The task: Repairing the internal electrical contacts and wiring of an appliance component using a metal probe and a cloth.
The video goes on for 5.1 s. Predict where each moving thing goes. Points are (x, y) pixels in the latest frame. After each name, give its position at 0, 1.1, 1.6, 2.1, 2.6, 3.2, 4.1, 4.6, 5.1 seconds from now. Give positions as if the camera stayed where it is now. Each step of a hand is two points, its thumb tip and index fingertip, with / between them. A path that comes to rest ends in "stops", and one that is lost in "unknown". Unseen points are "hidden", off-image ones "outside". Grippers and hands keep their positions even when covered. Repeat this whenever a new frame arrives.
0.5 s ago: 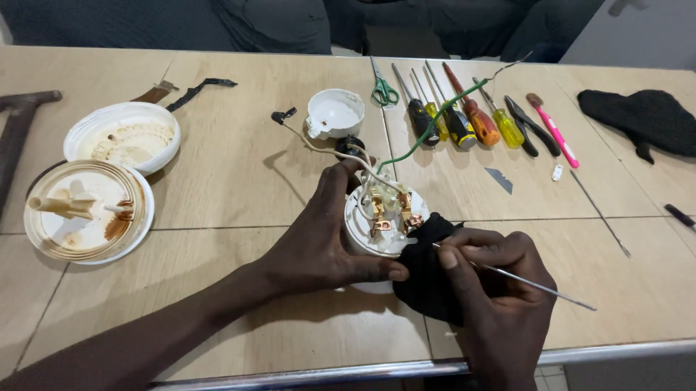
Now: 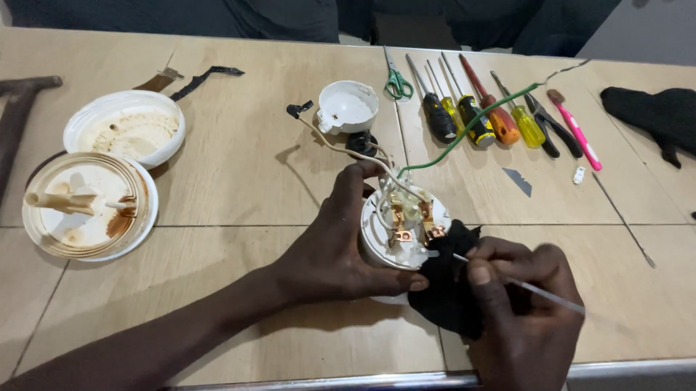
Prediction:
white appliance part with copper contacts and wires: (405, 232) (401, 240) (399, 239) (409, 240) (408, 230) (420, 229) (418, 230) (415, 238) (390, 258)
black cloth: (448, 282) (448, 269) (459, 288) (447, 321) stops
thin metal probe: (520, 283) (492, 267) (519, 282) (573, 261) (438, 213) (442, 223) (439, 224) (440, 239) hidden
left hand: (418, 290)/(383, 170) (431, 300)/(378, 177) (389, 269)/(395, 170) (413, 265)/(401, 226) (392, 232)/(380, 227) (387, 230)/(390, 225) (418, 256)/(374, 239) (398, 243)/(405, 191) (380, 279)/(389, 193)
right hand: (476, 267)/(500, 281) (449, 275)/(451, 269) (491, 281)/(488, 282) (529, 275)/(510, 261) (385, 272)/(436, 166) (390, 259)/(449, 169) (391, 271)/(451, 173) (383, 274)/(451, 176) (512, 221)/(503, 220)

